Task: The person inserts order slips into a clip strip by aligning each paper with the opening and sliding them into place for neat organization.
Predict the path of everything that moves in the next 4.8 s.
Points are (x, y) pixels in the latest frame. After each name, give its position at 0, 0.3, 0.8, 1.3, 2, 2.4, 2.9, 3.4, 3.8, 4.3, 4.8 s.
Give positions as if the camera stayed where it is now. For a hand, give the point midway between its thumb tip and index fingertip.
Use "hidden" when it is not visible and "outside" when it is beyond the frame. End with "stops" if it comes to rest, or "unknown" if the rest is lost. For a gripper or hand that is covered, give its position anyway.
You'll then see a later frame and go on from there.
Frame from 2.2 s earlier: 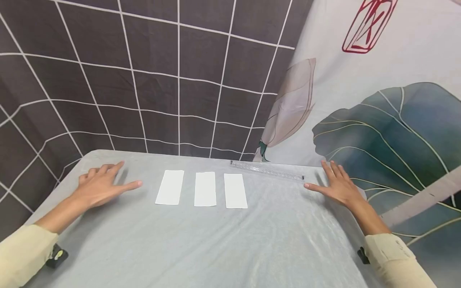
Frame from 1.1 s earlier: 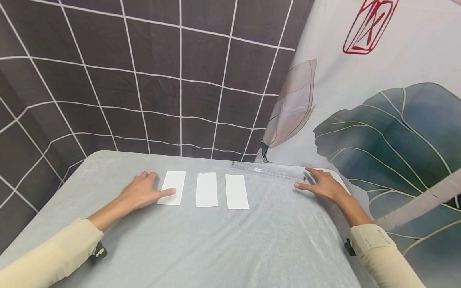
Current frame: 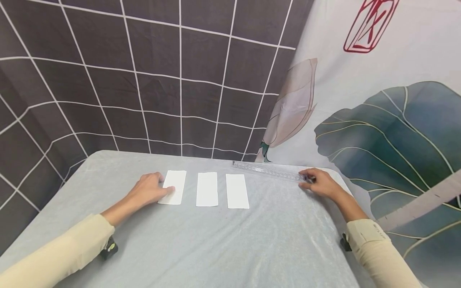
white paper order slip: (173, 187) (173, 187) (172, 188) (171, 189) (171, 186) (174, 181) (187, 181) (198, 178) (204, 175) (212, 175) (221, 175)
left hand: (169, 184) (169, 186) (169, 187) (167, 187) (164, 183) (167, 179) (181, 180) (191, 180) (197, 177) (206, 178) (216, 179)

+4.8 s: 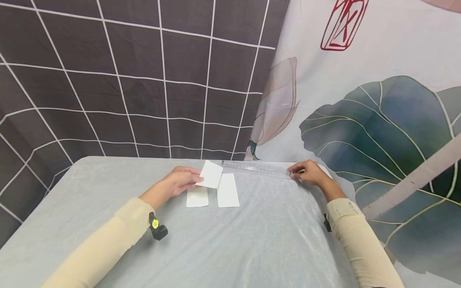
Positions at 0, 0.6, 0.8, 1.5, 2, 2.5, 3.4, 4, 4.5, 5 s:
white paper order slip: (210, 174) (216, 174) (217, 173) (222, 172) (225, 171) (228, 171) (232, 174) (235, 176) (238, 177) (241, 177)
left hand: (205, 179) (212, 178) (213, 178) (218, 175) (221, 172) (224, 172) (228, 172) (230, 173) (234, 173) (235, 173)

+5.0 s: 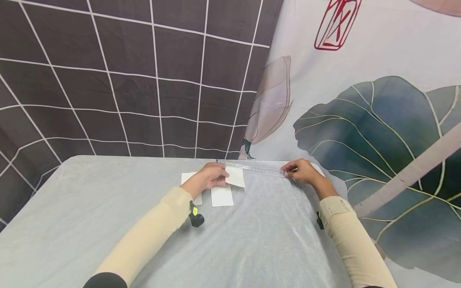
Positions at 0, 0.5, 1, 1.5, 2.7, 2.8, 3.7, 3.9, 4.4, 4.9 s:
white paper order slip: (235, 176) (240, 176) (245, 176) (249, 179) (261, 181) (263, 181) (271, 184) (273, 184) stops
left hand: (230, 172) (235, 173) (241, 175) (245, 175) (256, 177) (257, 177) (266, 179) (267, 180) stops

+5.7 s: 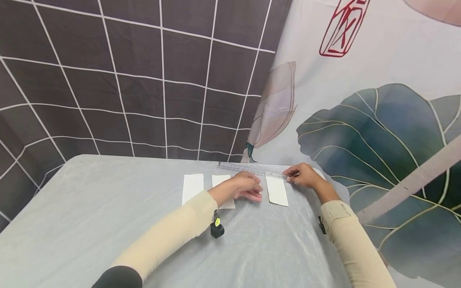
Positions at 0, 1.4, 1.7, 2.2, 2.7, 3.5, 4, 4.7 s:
left hand: (264, 187) (228, 187) (220, 187) (206, 188) (194, 187) (187, 188) stops

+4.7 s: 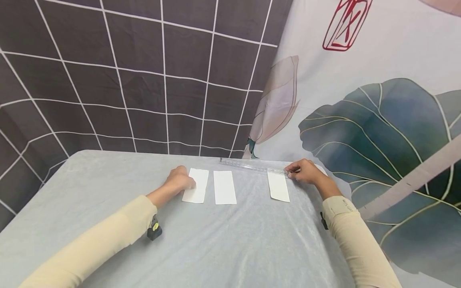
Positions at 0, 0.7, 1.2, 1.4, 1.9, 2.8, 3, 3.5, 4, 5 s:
white paper order slip: (196, 186) (195, 186) (192, 182) (191, 178) (191, 175) (203, 171) (207, 171) (211, 171) (214, 171) (219, 170)
left hand: (190, 183) (186, 181) (184, 178) (184, 177) (186, 174) (199, 170) (203, 169) (207, 170) (210, 169) (215, 169)

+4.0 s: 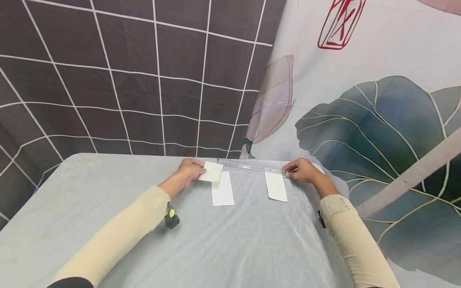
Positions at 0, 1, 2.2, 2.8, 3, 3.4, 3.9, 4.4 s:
white paper order slip: (211, 172) (216, 171) (219, 171) (224, 173) (226, 172) (229, 172) (233, 174) (237, 174)
left hand: (207, 170) (212, 170) (215, 169) (220, 170) (222, 170) (225, 171) (229, 171) (233, 172)

